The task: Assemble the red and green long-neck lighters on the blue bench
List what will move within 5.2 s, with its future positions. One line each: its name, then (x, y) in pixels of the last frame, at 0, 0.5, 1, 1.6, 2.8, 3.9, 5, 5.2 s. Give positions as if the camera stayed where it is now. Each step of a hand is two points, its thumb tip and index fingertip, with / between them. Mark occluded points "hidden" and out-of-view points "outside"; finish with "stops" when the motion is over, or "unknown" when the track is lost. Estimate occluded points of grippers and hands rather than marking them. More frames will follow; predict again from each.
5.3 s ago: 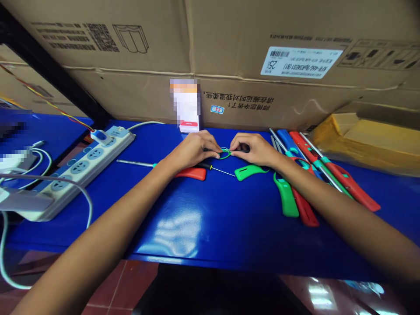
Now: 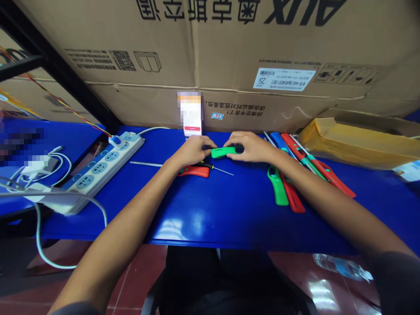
green lighter cover half: (224, 151) (224, 143) (211, 145) (210, 151) stops
left hand: (209, 151)/(219, 151) (215, 148)/(223, 139) (201, 147)/(206, 140) (202, 155)/(205, 149) stops
right hand: (229, 155)/(224, 152) (226, 148)/(223, 143) (227, 149)/(223, 145) (228, 152)/(224, 150) (227, 156)/(223, 153) (222, 157)/(219, 153) stops

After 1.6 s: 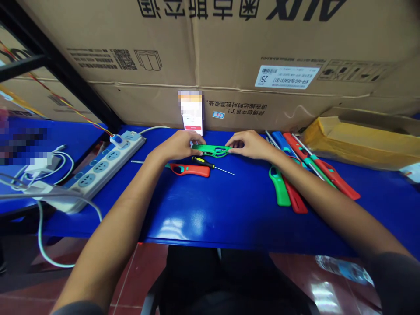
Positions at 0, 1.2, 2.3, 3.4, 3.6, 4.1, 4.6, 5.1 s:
right hand: (229, 151)/(225, 149) (228, 155)/(224, 151) (223, 155)/(220, 151) (222, 156)/(220, 151) (222, 156)/(219, 152) (223, 155)/(220, 150) (224, 154)/(221, 149) (222, 157)/(220, 152)

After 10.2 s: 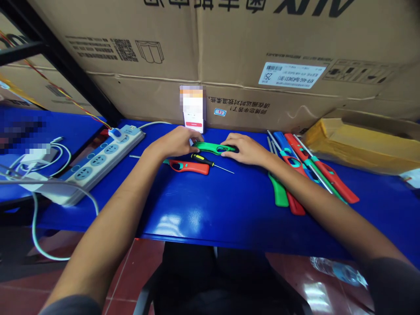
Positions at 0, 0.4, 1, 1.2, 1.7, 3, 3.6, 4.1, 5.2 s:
left hand: (198, 151)/(202, 146) (197, 150)/(202, 145) (197, 150)/(201, 145) (196, 150)/(201, 146) (198, 152)/(201, 146) (196, 151)/(201, 149) (198, 147)/(203, 143) (202, 143)/(210, 138) (216, 150)/(216, 148)
right hand: (221, 154)/(218, 151) (220, 155)/(216, 150) (220, 154)/(218, 149) (220, 154)/(218, 150) (219, 155)/(216, 150) (219, 156)/(215, 151) (217, 152)/(214, 148) (223, 145)/(219, 146) (219, 148)/(215, 149)

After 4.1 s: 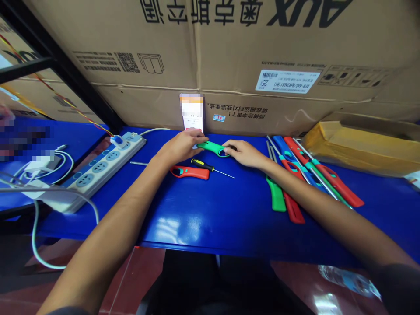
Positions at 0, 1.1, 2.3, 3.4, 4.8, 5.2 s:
left hand: (202, 148)/(209, 143) (215, 155)/(216, 153) (218, 156)/(218, 153) (213, 154)/(215, 149) stops

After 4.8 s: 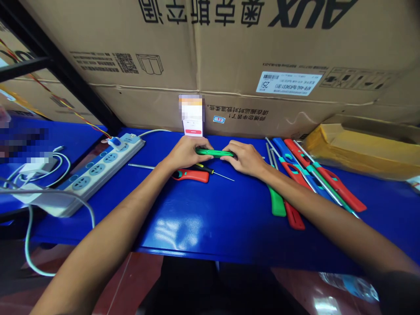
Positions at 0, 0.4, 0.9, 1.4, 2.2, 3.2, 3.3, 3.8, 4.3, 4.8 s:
left hand: (212, 157)/(213, 153) (214, 155)/(215, 151) (208, 155)/(210, 150) (208, 154)/(207, 153) (213, 156)/(210, 154) (208, 150)/(210, 146) (209, 151)/(210, 147) (209, 152)/(211, 152) (208, 152)/(212, 152) (202, 156)/(205, 153)
right hand: (221, 157)/(222, 157) (224, 155)/(224, 155) (225, 153)/(225, 153) (226, 152)/(226, 152) (227, 153)/(227, 153) (226, 152)/(224, 149) (226, 153)/(222, 147) (223, 151)/(219, 153) (224, 149)/(224, 155) (231, 159)/(228, 156)

